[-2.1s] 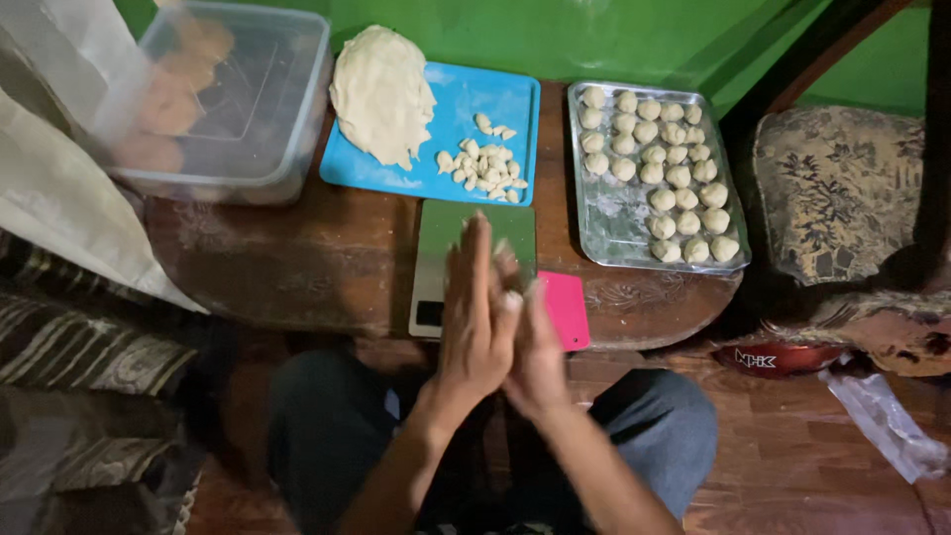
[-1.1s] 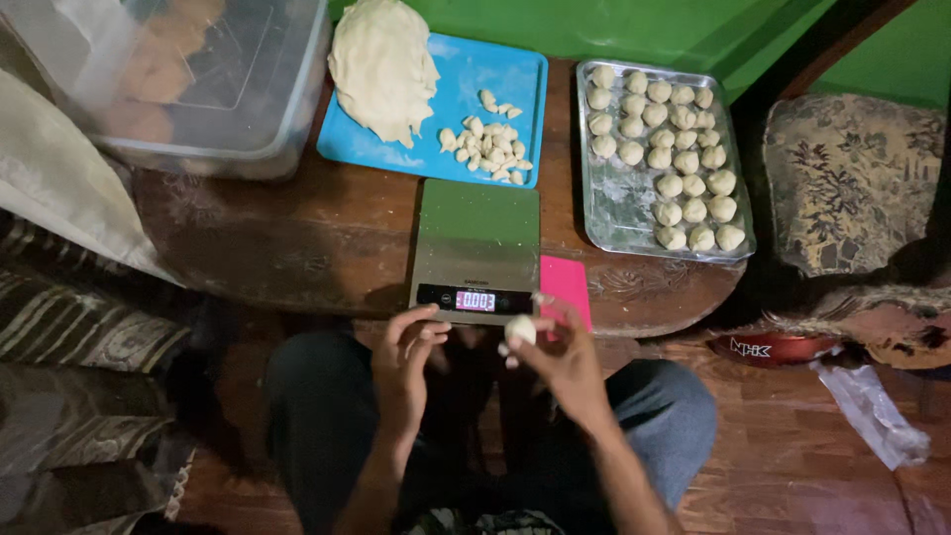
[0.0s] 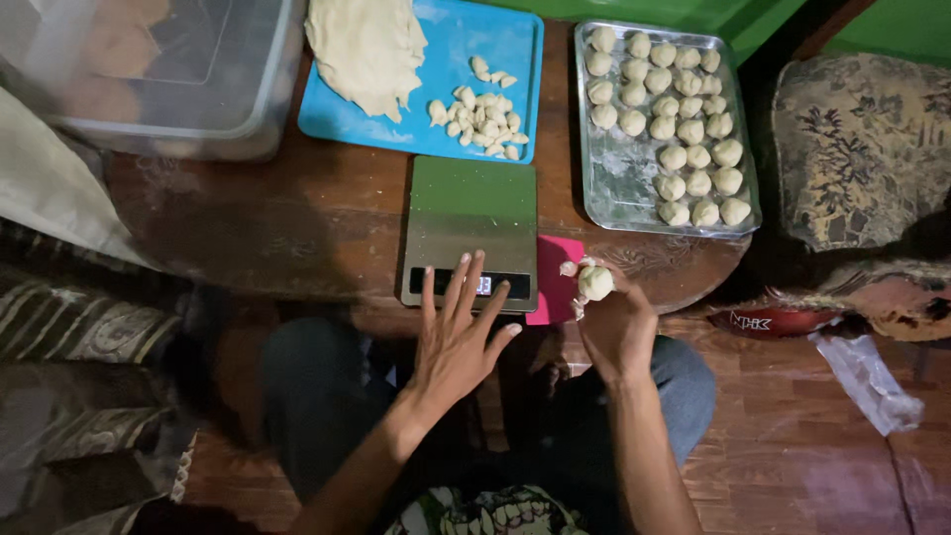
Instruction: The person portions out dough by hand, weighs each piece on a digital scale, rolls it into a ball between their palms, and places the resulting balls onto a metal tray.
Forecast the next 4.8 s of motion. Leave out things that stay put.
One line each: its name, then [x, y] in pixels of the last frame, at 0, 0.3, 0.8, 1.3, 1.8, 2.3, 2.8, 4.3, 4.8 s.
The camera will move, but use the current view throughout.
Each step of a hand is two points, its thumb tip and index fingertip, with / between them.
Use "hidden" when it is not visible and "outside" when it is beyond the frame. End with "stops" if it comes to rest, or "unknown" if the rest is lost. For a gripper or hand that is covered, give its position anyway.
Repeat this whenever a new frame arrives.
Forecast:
pink plastic dough scraper: [554, 276] [554, 276] [554, 276] [554, 276] [554, 276] [554, 276] [554, 276] [554, 276] [637, 290]
round dough ball: [596, 282] [593, 281] [570, 286] [565, 283] [568, 285] [512, 265] [469, 216] [477, 213] [477, 213]
left hand: [522, 332]/[509, 295] [517, 336]/[506, 290] [449, 347]/[452, 325] [501, 335]/[495, 303] [502, 332]/[498, 309] [494, 308]/[494, 270] [455, 226]/[470, 203] [558, 338]/[571, 317] [612, 368]/[623, 365]
right hand: [613, 287]/[593, 269] [610, 285]/[588, 265] [598, 289]/[591, 292] [585, 298]/[574, 288] [578, 304]/[581, 290] [515, 291]/[540, 263] [544, 245]/[544, 211] [613, 316]/[613, 306] [609, 320]/[608, 316]

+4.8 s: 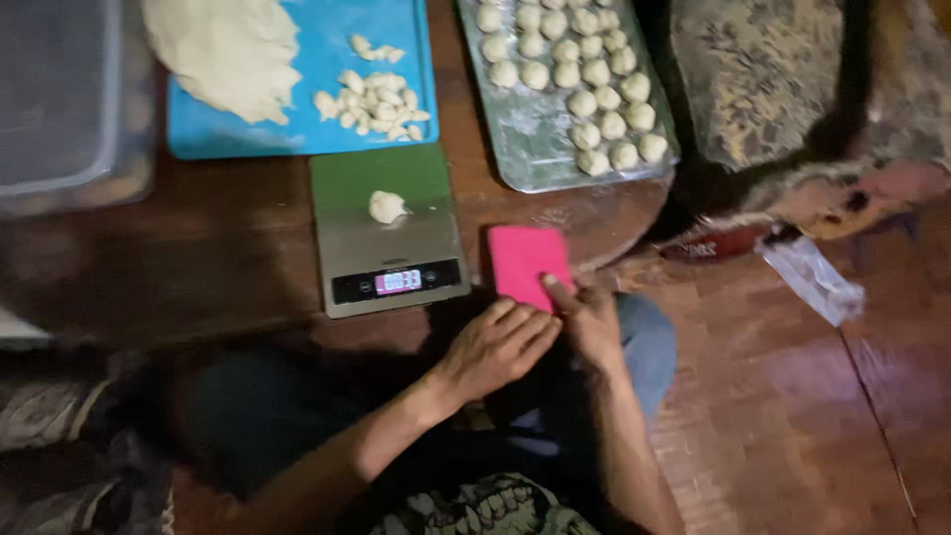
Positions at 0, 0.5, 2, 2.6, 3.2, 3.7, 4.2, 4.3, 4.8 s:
pink plastic dough scraper: [529, 267] [373, 195] [486, 173] [492, 202] [477, 228] [483, 259] [477, 266] [475, 268] [483, 270]
small dough scrap: hidden hidden [426, 185] [308, 183] [307, 68] stops
left hand: [548, 338]/[558, 333] [393, 222]/[394, 203] [427, 202]/[424, 196] [315, 190]/[320, 180] [337, 137]/[349, 167] [299, 245]/[320, 275] [319, 302]/[333, 316] [325, 309]/[338, 322] [349, 316]/[350, 302]
right hand: [545, 287]/[544, 283] [417, 206]/[428, 206] [527, 188]/[524, 182] [547, 223]/[544, 212] [535, 238]/[531, 225] [551, 262]/[545, 254] [548, 268]/[546, 257] stops

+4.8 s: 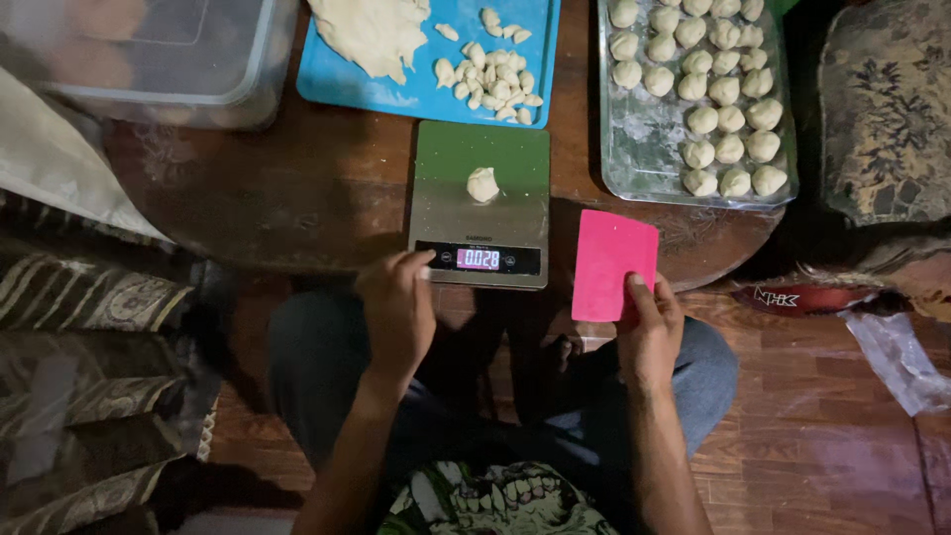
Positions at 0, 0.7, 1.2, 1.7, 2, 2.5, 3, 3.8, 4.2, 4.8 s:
pink plastic dough scraper: [615, 266] [607, 268] [606, 268] [603, 269] [603, 269] [603, 268] [606, 271] [600, 264] [582, 37] [499, 207]
small dough scrap: [446, 31] [446, 31] [446, 31] [446, 31] [446, 31] [446, 31] [446, 31] [452, 29] [443, 2] [439, 205]
left hand: [428, 281]/[431, 267] [460, 302]/[442, 263] [465, 302]/[449, 262] [469, 305]/[450, 262] [467, 304]/[444, 260] [464, 304]/[441, 259] [460, 273]/[455, 271] [432, 40]/[446, 37] [439, 23]/outside [440, 226]/[451, 214]
right hand: [638, 284]/[635, 271] [630, 285]/[628, 270] [629, 286]/[625, 275] [625, 286]/[622, 275] [625, 287]/[622, 276] [625, 287]/[624, 275] [629, 289]/[625, 279] [622, 278]/[613, 274] [611, 48]/[608, 33] [510, 223]/[514, 215]

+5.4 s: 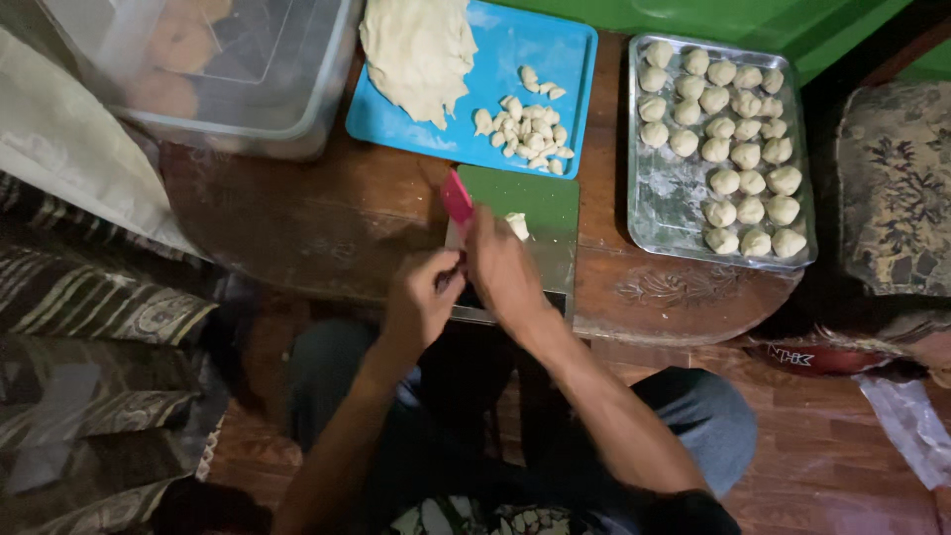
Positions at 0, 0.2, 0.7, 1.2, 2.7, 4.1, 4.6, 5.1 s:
pink plastic dough scraper: [458, 204] [521, 211] [641, 291] [629, 311] [627, 311] [621, 317] stops
round dough ball: [516, 226] [516, 226] [516, 226] [516, 226] [464, 334] [616, 388] [612, 324] [697, 178]
small dough scrap: [434, 226] [422, 219] [502, 51] stops
left hand: [468, 278]/[464, 266] [415, 208]/[427, 220] [499, 108]/[515, 91] [493, 260]/[494, 253] [456, 298]/[476, 340] [660, 413]/[663, 327] [557, 296]/[560, 253] [524, 338]/[531, 309]
right hand: [473, 243]/[477, 231] [533, 218]/[542, 212] [664, 309]/[652, 307] [648, 325]/[647, 315] [650, 331]/[649, 314] [658, 352]/[616, 316] [614, 353]/[608, 322] [715, 170]/[713, 213]

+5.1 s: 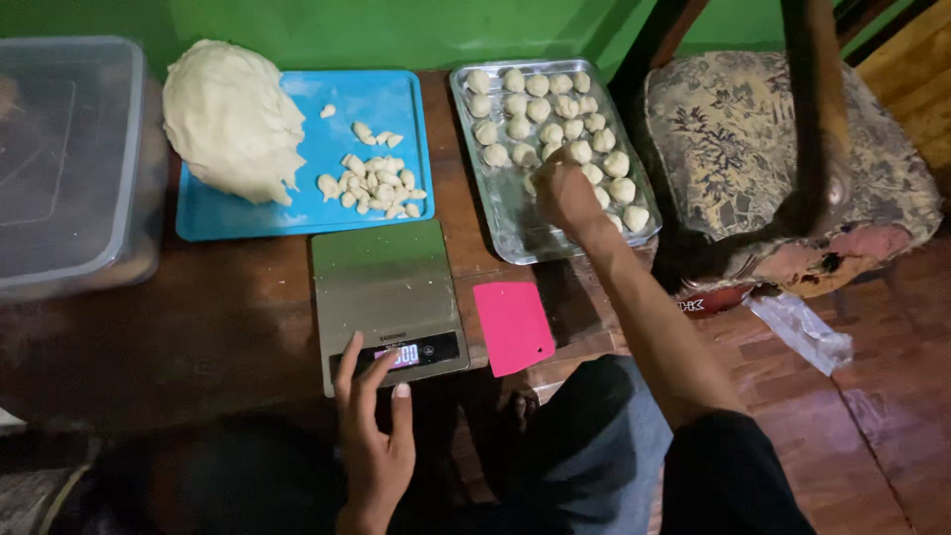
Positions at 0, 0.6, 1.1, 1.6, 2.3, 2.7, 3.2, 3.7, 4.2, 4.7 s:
soft dough lump: hidden hidden hidden hidden [280, 169] [322, 182] [342, 294] [363, 330] [279, 360] [351, 380]
left hand: [401, 396]/[398, 365] [371, 395]/[381, 431] [390, 352]/[392, 346] [226, 135]/[212, 96] [239, 135]/[214, 90] [231, 119]/[223, 96] [387, 288]/[373, 280] [367, 310]/[384, 306] [254, 334]/[283, 365] [395, 358]/[382, 339]
right hand: [537, 177]/[554, 212] [477, 295]/[468, 299] [487, 328]/[496, 311] [270, 181]/[249, 123] [284, 185]/[286, 170] [339, 183]/[335, 174] [443, 253]/[361, 291] [380, 331]/[366, 304] [402, 405]/[404, 310] [496, 336]/[436, 296]

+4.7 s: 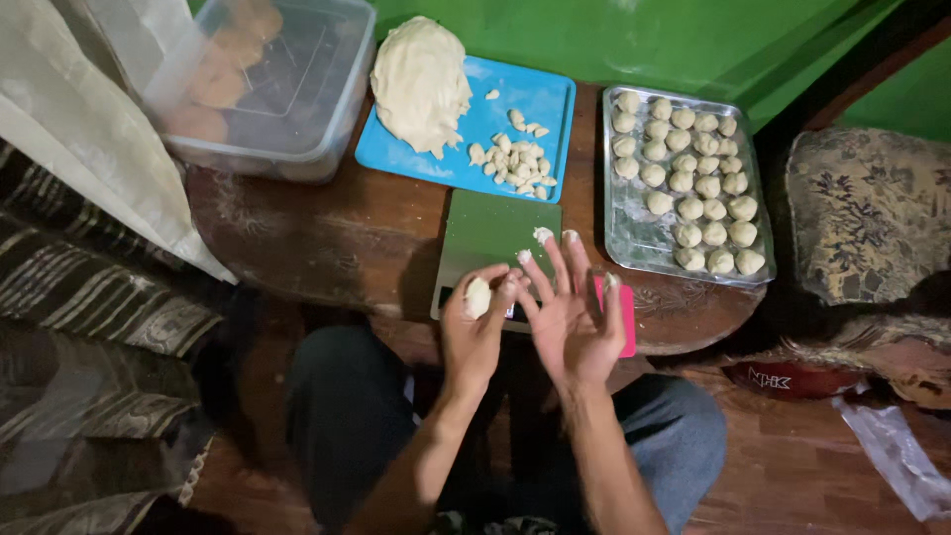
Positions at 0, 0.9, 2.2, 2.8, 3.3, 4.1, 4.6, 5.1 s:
soft dough lump: [477, 297] [449, 257] [509, 318] [499, 324] [518, 298] hidden hidden [511, 265]
left hand: [519, 291]/[510, 274] [434, 234]/[457, 259] [493, 297]/[478, 261] [422, 299]/[437, 230] [516, 271]/[490, 212] [548, 294]/[547, 229] [590, 333]/[590, 250] [505, 227]/[479, 171]
right hand: [619, 293]/[574, 247] [507, 358]/[495, 297] [503, 284]/[477, 256] [532, 286]/[501, 289] [564, 269]/[502, 243] [582, 232]/[541, 200] [578, 233]/[536, 196] [547, 244]/[501, 225]

